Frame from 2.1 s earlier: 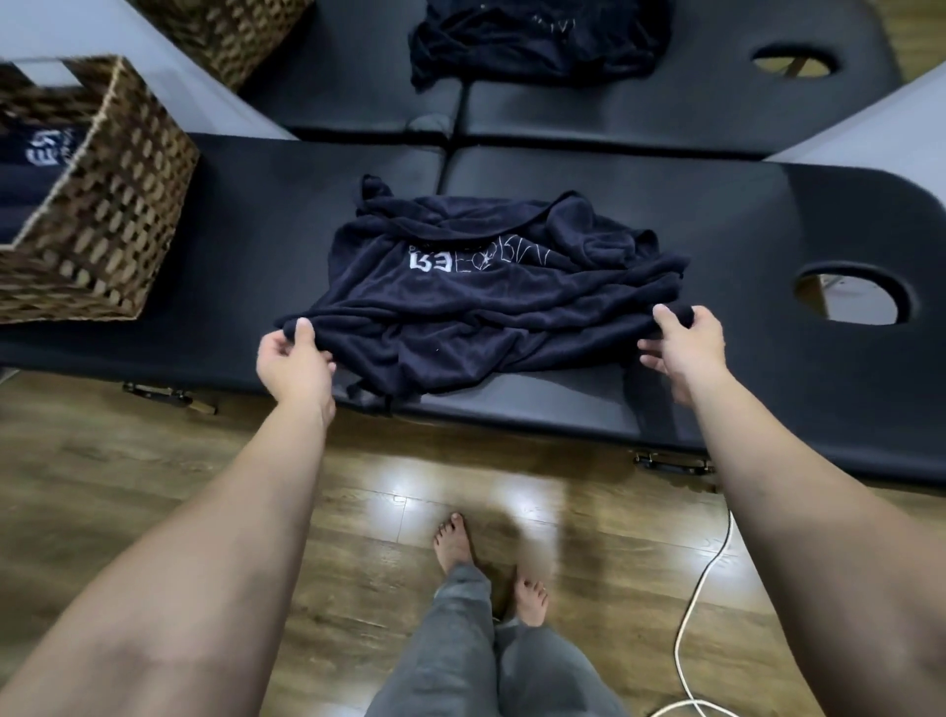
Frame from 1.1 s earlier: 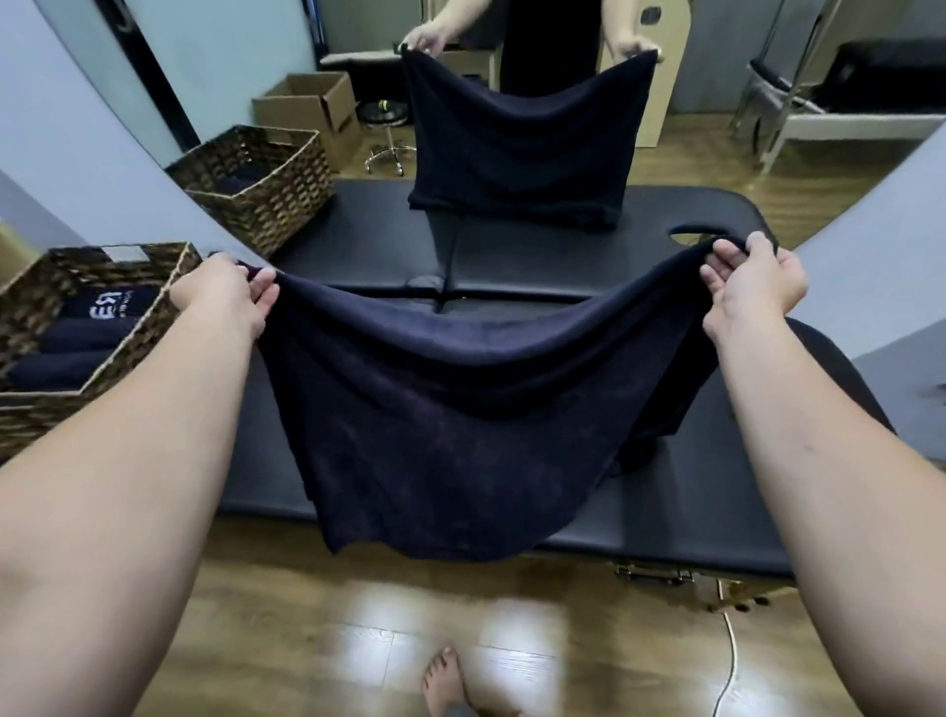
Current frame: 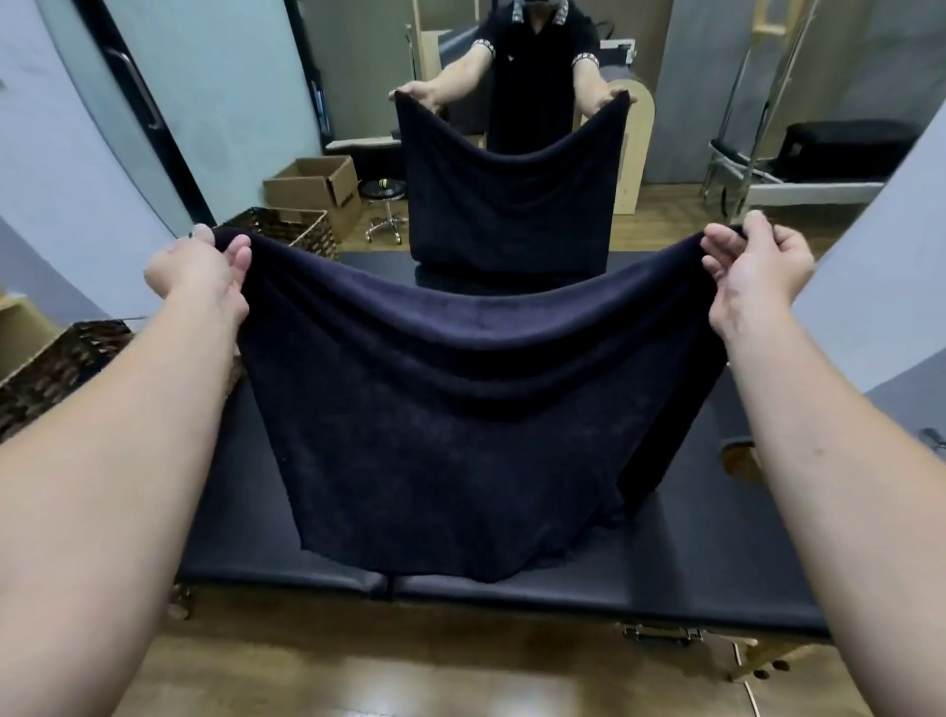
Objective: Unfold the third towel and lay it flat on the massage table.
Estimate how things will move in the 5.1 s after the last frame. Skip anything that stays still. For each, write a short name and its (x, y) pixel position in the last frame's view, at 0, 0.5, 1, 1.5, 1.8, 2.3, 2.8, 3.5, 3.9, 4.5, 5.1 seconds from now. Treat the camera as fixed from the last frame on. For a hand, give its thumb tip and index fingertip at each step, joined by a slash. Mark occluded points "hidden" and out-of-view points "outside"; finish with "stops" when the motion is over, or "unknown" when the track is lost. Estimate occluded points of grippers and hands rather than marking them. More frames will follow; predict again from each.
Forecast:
dark navy towel with white logo: (473, 414) (485, 357) (516, 330) (523, 273) (534, 251) (538, 254) (558, 283) (513, 364) (506, 424) (512, 450) (511, 450)
left hand: (196, 240)/(182, 230) (114, 93)/(98, 85) outside outside outside outside outside (295, 206)/(292, 199) (368, 290)/(363, 292) (428, 507)/(413, 487) (438, 483)/(438, 483)
right hand: (763, 211)/(769, 222) (887, 85)/(890, 96) outside outside outside outside outside (765, 197)/(769, 200) (664, 311)/(666, 318) (587, 516)/(601, 509) (544, 496)/(554, 486)

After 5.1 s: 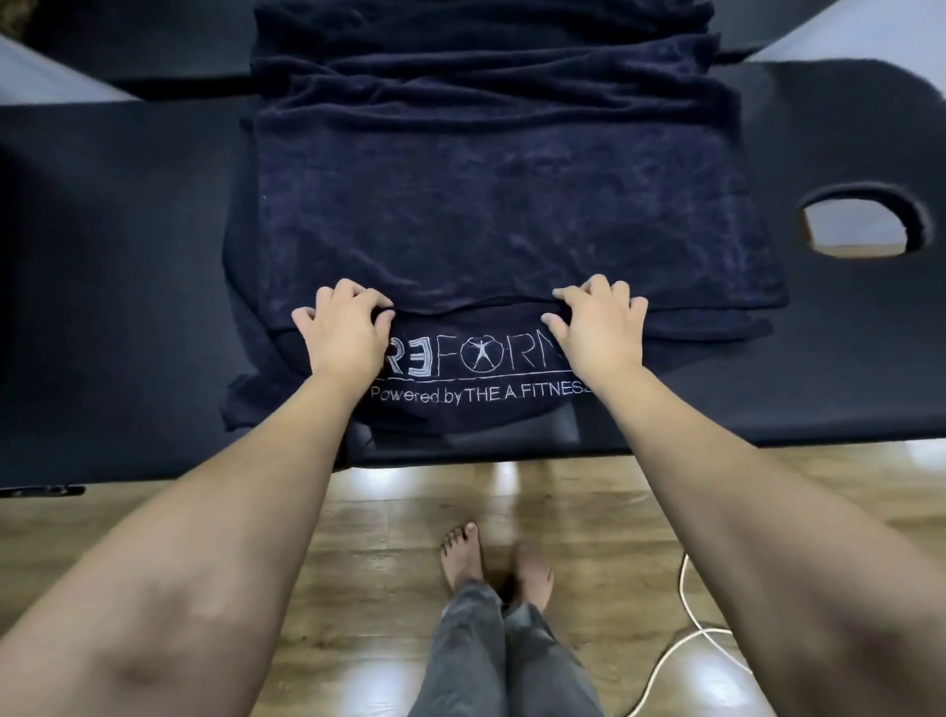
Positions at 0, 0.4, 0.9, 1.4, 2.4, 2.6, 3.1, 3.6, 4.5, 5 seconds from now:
dark navy towel with white logo: (495, 244) (491, 248) (470, 256) (469, 259) (450, 301) (459, 312) (459, 312) (482, 302) (503, 338) (513, 338)
left hand: (386, 309)/(386, 307) (356, 280)/(358, 289) (337, 369)/(332, 369) (294, 401)/(312, 365) (361, 432)/(360, 440) (402, 466)/(385, 460) (599, 444)/(607, 372) (643, 398)/(636, 398) (697, 466)/(689, 431) (684, 380)/(664, 415)
right hand: (551, 311)/(562, 291) (520, 290)/(526, 292) (510, 382)/(538, 366) (534, 394)/(532, 369) (563, 436)/(564, 446) (578, 451)/(578, 418) (691, 398)/(710, 403) (727, 356)/(724, 365) (727, 475)/(708, 458) (740, 463)/(722, 473)

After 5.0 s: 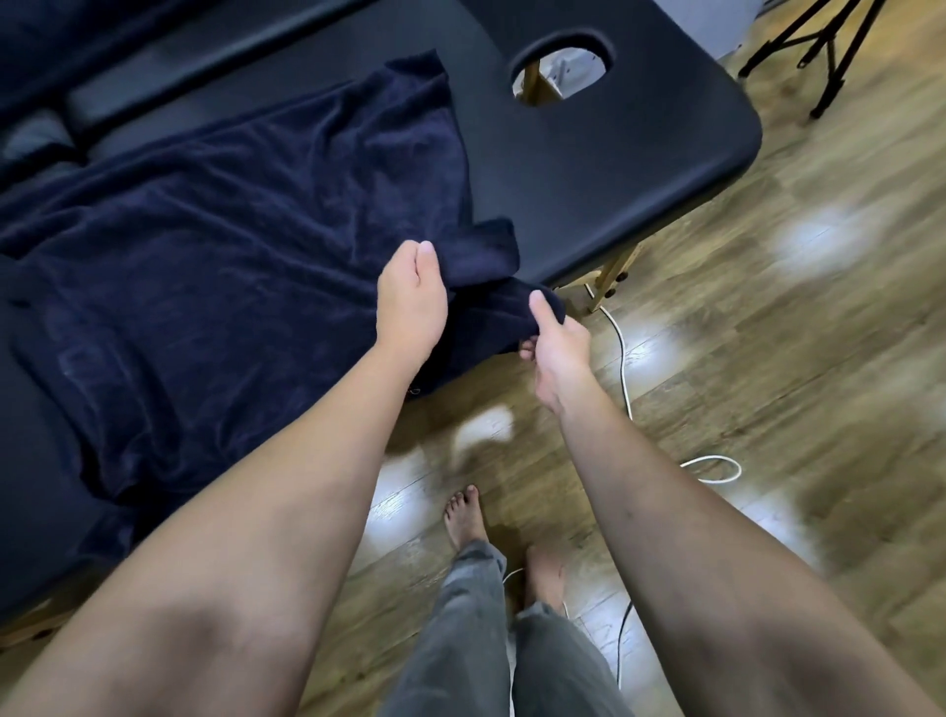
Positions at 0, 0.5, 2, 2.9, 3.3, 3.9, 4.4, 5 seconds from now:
dark navy towel with white logo: (251, 281) (256, 297) (250, 283) (265, 297) (267, 317) (288, 338) (285, 315) (230, 345)
left hand: (423, 247)/(421, 283) (458, 277)/(461, 292) (446, 288)/(452, 300) (471, 280)/(459, 276) (508, 340)/(515, 340) (548, 367)/(559, 377) (441, 421)/(460, 420) (175, 515)/(144, 536)
right hand: (529, 297)/(523, 313) (504, 334)/(493, 320) (470, 324)/(496, 324) (536, 312)/(529, 316) (535, 346)/(520, 349) (558, 353)/(538, 394) (577, 388)/(566, 381) (168, 533)/(171, 517)

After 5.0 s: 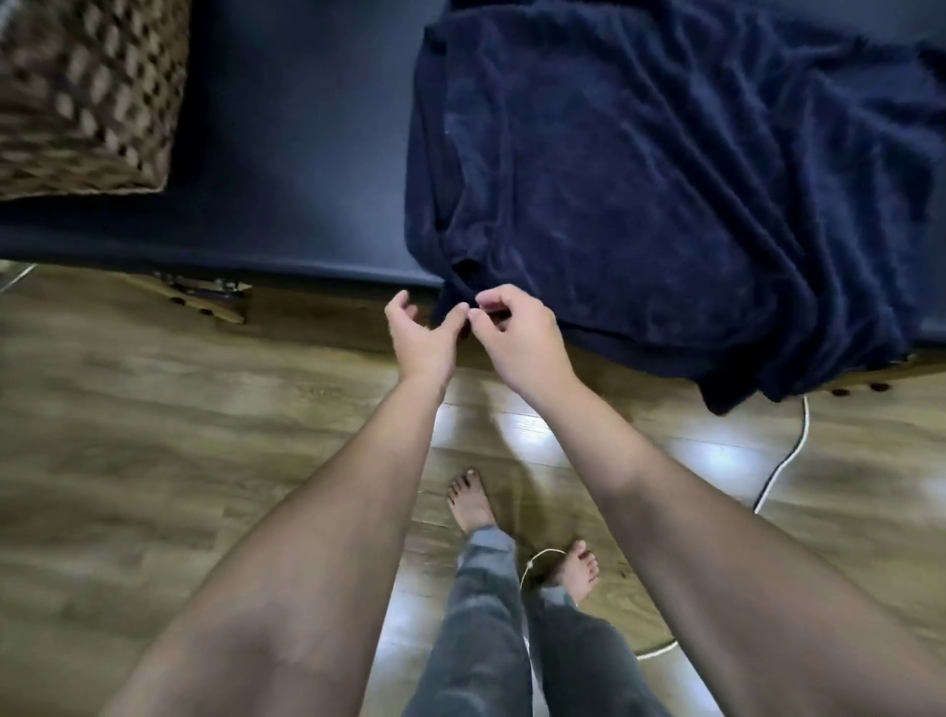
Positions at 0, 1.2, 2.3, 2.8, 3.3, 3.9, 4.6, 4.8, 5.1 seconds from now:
dark navy towel with white logo: (665, 192) (574, 193) (569, 194) (583, 185) (632, 132) (625, 180) (605, 202) (609, 239) (593, 248)
left hand: (471, 302)/(418, 300) (353, 316)/(359, 338) (373, 253)/(393, 263) (351, 263)/(335, 266) (410, 69)/(418, 71) (453, 1)/(442, 16) outside outside outside
right hand: (475, 312)/(477, 301) (410, 301)/(416, 302) (400, 336)/(388, 323) (395, 267)/(395, 270) (457, 86)/(458, 90) (480, 4)/(475, 11) outside outside outside

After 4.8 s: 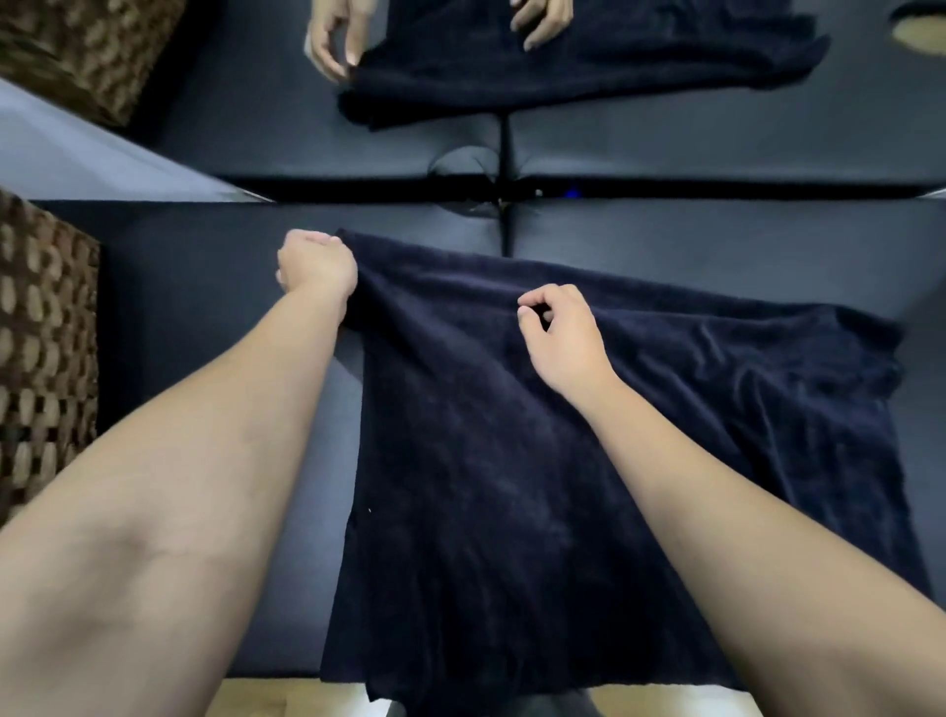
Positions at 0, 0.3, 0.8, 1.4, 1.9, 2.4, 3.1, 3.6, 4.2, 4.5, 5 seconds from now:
dark navy towel with white logo: (606, 480) (586, 475) (586, 475) (650, 472) (624, 462) (624, 462) (602, 417) (612, 421) (633, 435) (661, 429) (630, 411)
left hand: (326, 246)/(328, 239) (506, 238)/(504, 222) (845, 319)/(828, 294) (913, 253)/(923, 233) (781, 285)/(769, 259) (549, 245)/(544, 234) (512, 203)/(472, 208) (470, 234)/(452, 225) (771, 311)/(775, 277) (824, 247)/(808, 221) (855, 232)/(851, 206)
right hand: (525, 310)/(519, 308) (645, 301)/(638, 298) (888, 342)/(907, 343) outside (855, 275)/(852, 260) (688, 259)/(686, 247) (676, 217)/(697, 218) (709, 244)/(729, 244) (871, 334)/(914, 336) (886, 323)/(888, 332) (906, 305)/(929, 306)

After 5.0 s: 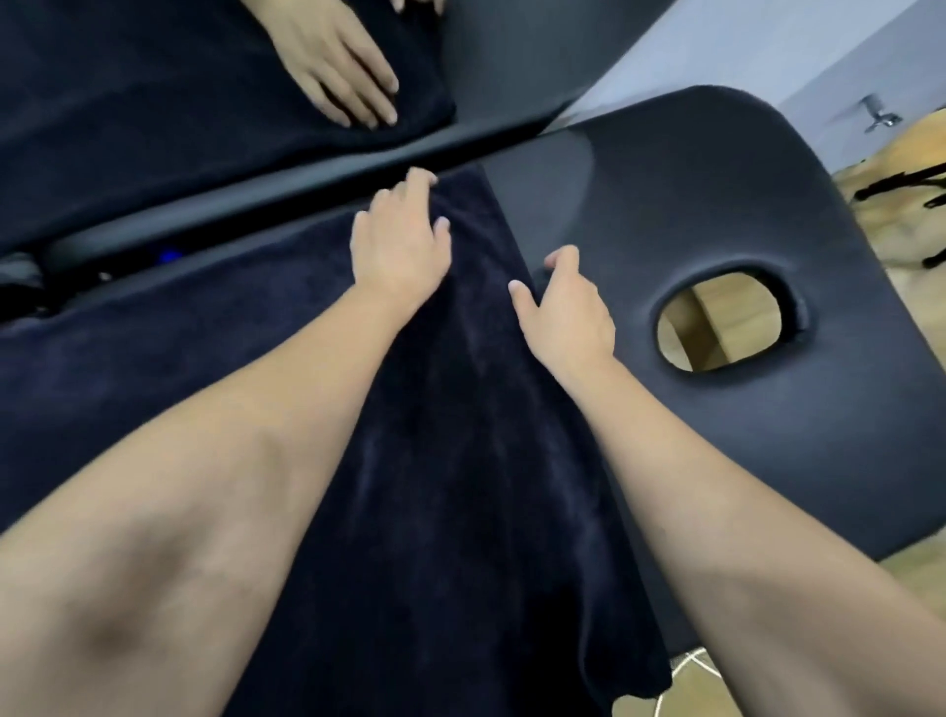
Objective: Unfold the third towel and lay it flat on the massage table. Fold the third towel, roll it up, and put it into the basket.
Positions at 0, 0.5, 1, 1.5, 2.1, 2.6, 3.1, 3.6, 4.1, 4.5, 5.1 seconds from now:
dark navy towel with white logo: (325, 488) (325, 488) (325, 488) (274, 552) (301, 601) (304, 625) (304, 625) (240, 678) (280, 620) (266, 621) (266, 621)
left hand: (437, 218)/(428, 186) (567, 485)/(548, 420) outside/(622, 629) outside/(549, 678) outside outside outside outside outside outside outside
right hand: (522, 281)/(552, 270) (583, 448)/(608, 448) (640, 654)/(669, 661) (665, 675)/(666, 677) (706, 687)/(706, 712) outside outside outside outside outside (274, 533)/(268, 544)

